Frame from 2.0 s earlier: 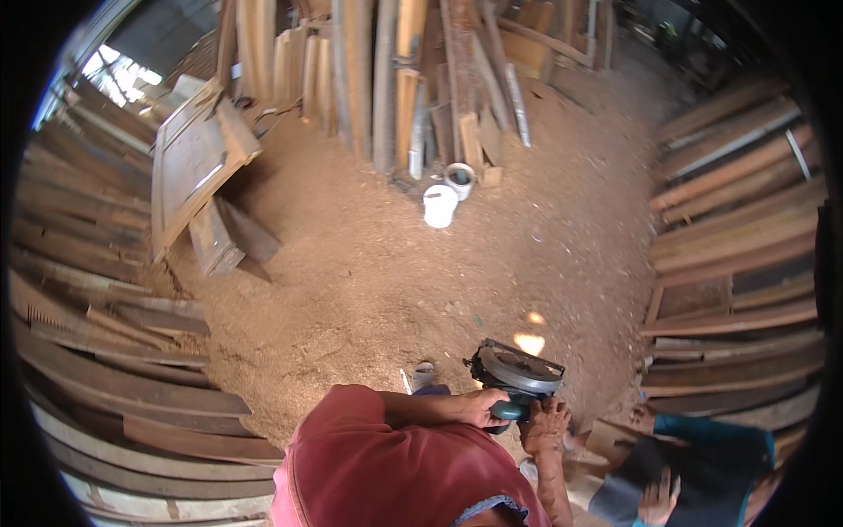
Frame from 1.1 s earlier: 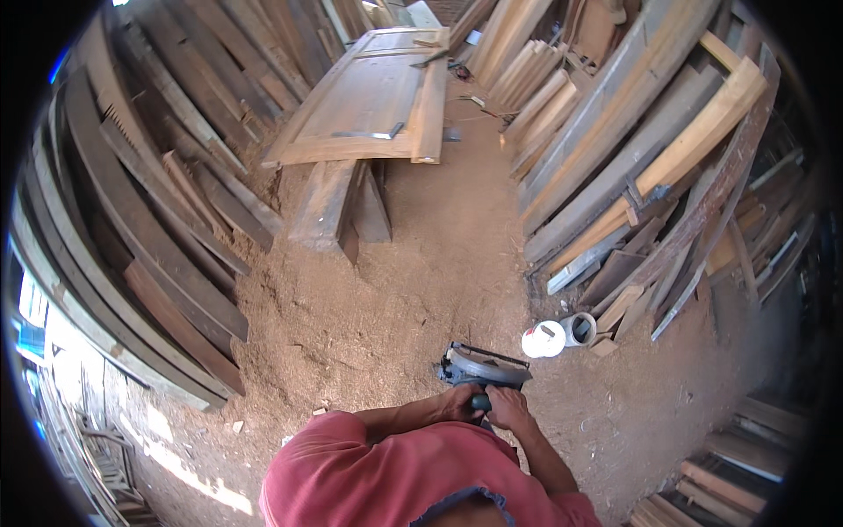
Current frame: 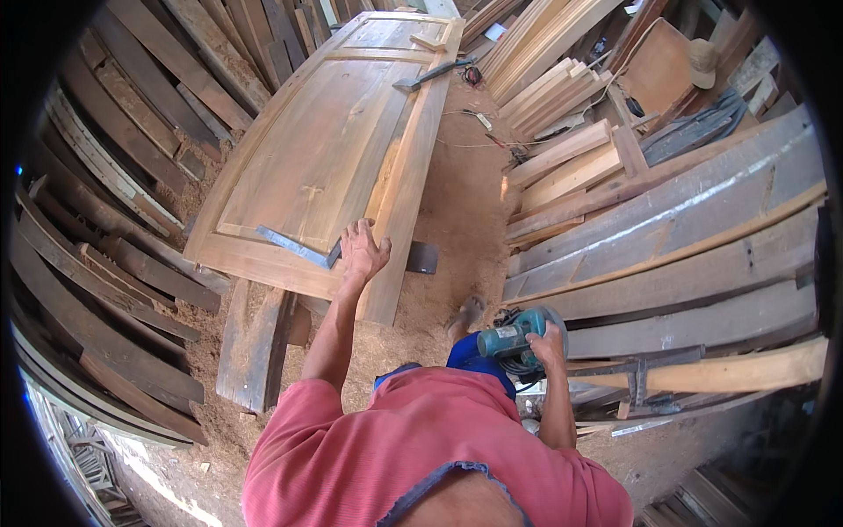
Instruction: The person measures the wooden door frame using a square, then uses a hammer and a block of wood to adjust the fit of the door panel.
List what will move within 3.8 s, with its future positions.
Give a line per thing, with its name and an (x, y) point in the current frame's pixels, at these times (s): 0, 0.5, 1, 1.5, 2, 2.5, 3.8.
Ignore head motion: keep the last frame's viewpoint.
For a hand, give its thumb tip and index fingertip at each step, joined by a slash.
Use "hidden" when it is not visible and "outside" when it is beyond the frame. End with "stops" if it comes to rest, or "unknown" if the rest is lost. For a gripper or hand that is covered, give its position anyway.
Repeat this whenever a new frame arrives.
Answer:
teal circular saw: (524, 340) (503, 219) (497, 188) (486, 206) (484, 192) stops
metal try square with dark handle: (300, 249) (300, 249) (300, 249) (300, 249) (300, 249) (300, 249) (284, 208)
left hand: (384, 239)/(369, 222) (420, 198)/(392, 171) (424, 201)/(393, 174) (430, 194)/(396, 175) (431, 194)/(400, 175) (421, 195)/(396, 177) (256, 234)/(238, 223)
right hand: (529, 336)/(540, 327) (507, 225)/(512, 222) (499, 193)/(498, 189) (487, 210)/(487, 207) (449, 119)/(451, 114) (411, 163)/(409, 149) (315, 222)/(312, 210)

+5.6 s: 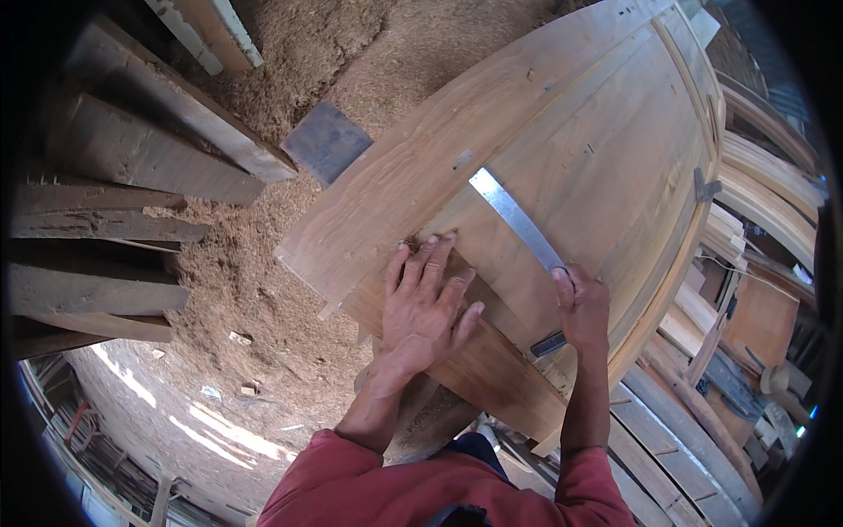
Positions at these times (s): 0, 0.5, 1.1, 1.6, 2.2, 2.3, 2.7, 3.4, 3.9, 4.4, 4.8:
metal try square with dark handle: (529, 235) (528, 233) (634, 324) (613, 378) (613, 371) (614, 372) (627, 366) (637, 325) (622, 328) (659, 299) (652, 263)
left hand: (475, 305)/(468, 275) (470, 301)/(463, 281) (449, 270)/(434, 222) (448, 223)/(420, 188) (450, 218)/(434, 182) (450, 218)/(435, 182) (452, 219)/(431, 181) (458, 241)/(424, 205) (516, 334)/(492, 321) (528, 338)/(504, 325) (516, 343)/(494, 331)
right hand: (558, 270)/(564, 281) (556, 270)/(562, 278) (636, 351)/(629, 355) (617, 392)/(613, 396) (617, 380)/(613, 383) (619, 380)/(615, 384) (628, 375)/(622, 379) (615, 333)/(616, 328) (606, 335)/(605, 328) (644, 300)/(637, 297) (662, 247)/(662, 228)

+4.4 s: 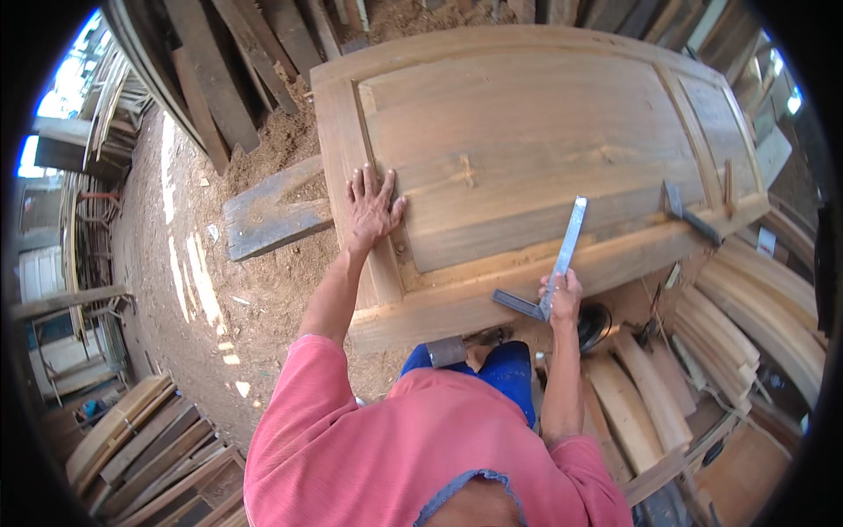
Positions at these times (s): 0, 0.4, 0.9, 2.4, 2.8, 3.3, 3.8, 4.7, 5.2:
metal try square with dark handle: (565, 254) (563, 210) stops
dark square-headed hammer: (689, 219) (689, 219) (678, 218) (691, 196) (689, 221) (630, 141) outside outside outside
short wooden block: (728, 188) (728, 188) (728, 188) (587, 152) (420, 58) (379, 49) (389, 53) (400, 50) (399, 48)
left hand: (402, 199)/(387, 171) (392, 200)/(379, 174) (371, 186)/(353, 169) (599, 98)/(571, 96) (408, 17)/(393, 21) (367, 15)/(353, 21) (386, 37)/(366, 37) stops
right hand: (558, 271)/(552, 268) (593, 221)/(599, 207) (674, 226)/(676, 215) (638, 176)/(645, 143) (688, 236)/(687, 223) (634, 154)/(635, 148) outside outside outside

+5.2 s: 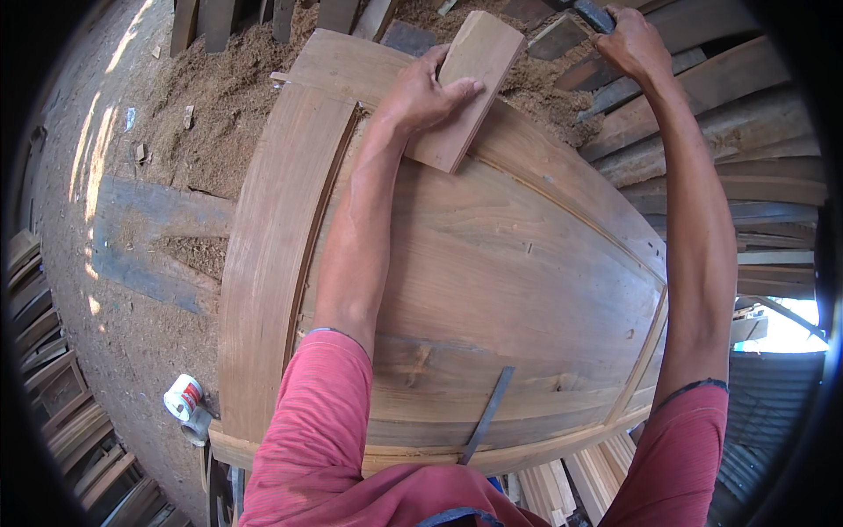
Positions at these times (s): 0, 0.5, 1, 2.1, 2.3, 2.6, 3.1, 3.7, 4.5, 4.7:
metal try square with dark handle: (487, 415) (487, 415) (487, 415) (487, 415) (487, 415) (487, 415) (487, 415) (545, 433) (641, 405) (651, 403)
dark square-headed hammer: (595, 17) (586, 24) (586, 57) (576, 348) (577, 357) (596, 385) (601, 409) stops
short wooden block: (466, 92) (460, 91) (459, 91) (546, 313) (550, 330) (565, 347) stops
left hand: (474, 86)/(449, 51) (476, 86)/(448, 49) (480, 84)/(452, 50) (555, 304)/(549, 279) (546, 306)/(551, 273) (537, 284)/(547, 252) (476, 377)/(463, 359) (539, 387)/(536, 384) (637, 390)/(635, 382) (622, 395)/(630, 376)
right hand: (603, 36)/(600, 14) (594, 44)/(593, 23) (589, 83)/(596, 71) (550, 330)/(551, 324) (548, 337)/(548, 337) (570, 363)/(568, 371) (582, 405)/(589, 401) (588, 401)/(588, 397) (622, 414)/(615, 411) (638, 409)/(632, 403)

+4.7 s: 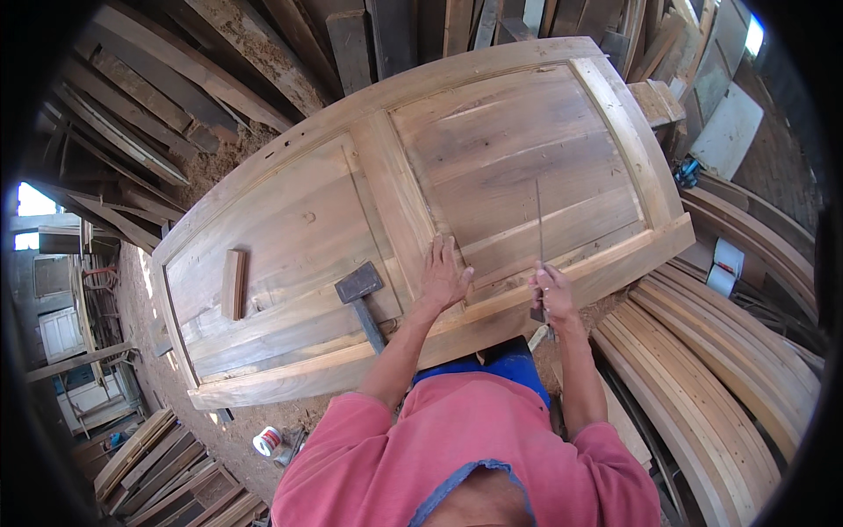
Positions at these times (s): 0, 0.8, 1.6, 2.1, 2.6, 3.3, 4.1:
metal try square with dark handle: (541, 244) (636, 181) (626, 144) (594, 152) (593, 149) (582, 105) (581, 101)
left hand: (468, 269)/(446, 237) (460, 220)/(429, 203) (486, 182)/(461, 162) (547, 84)/(541, 77) (493, 87)/(480, 74) (497, 104)/(494, 91) (497, 103)/(493, 90)
right hand: (543, 269)/(535, 265) (632, 206)/(646, 200) (623, 182)/(636, 170) (599, 179)/(609, 168) (601, 175)/(607, 164) (595, 121)/(593, 128) (596, 117)/(594, 126)

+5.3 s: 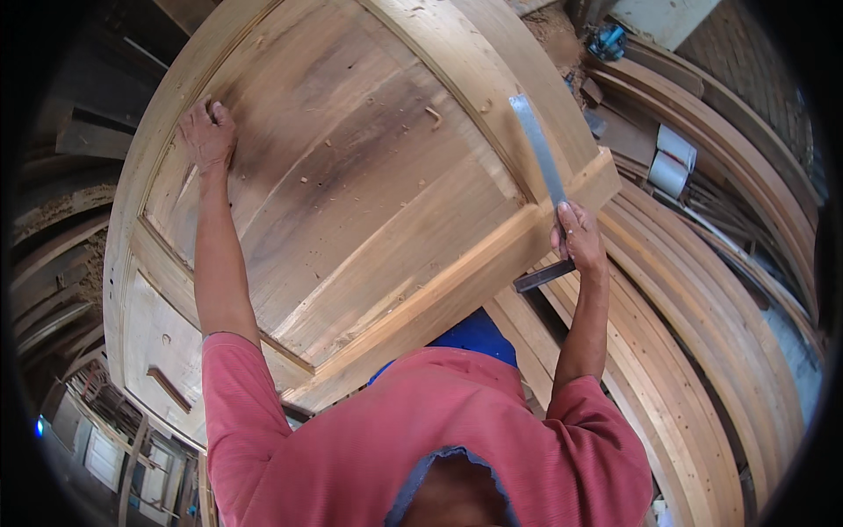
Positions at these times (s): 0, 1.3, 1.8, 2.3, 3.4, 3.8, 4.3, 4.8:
metal try square with dark handle: (548, 169) (525, 240) (527, 244) (477, 271) (366, 237) (369, 234) (400, 260) (409, 335)
left hand: (217, 106)/(208, 97) (222, 102)/(198, 92) (232, 141)/(207, 121) (253, 261)/(224, 246) (228, 329)/(207, 323) (187, 366)/(170, 383) (180, 362)/(173, 370) (207, 359)/(193, 368)
right hand: (560, 203)/(554, 222) (544, 271)/(543, 284) (541, 275)/(538, 289) (489, 305)/(487, 314) (377, 266)/(380, 280) (380, 266)/(387, 279) (409, 292)/(406, 303) (429, 361)/(438, 357)

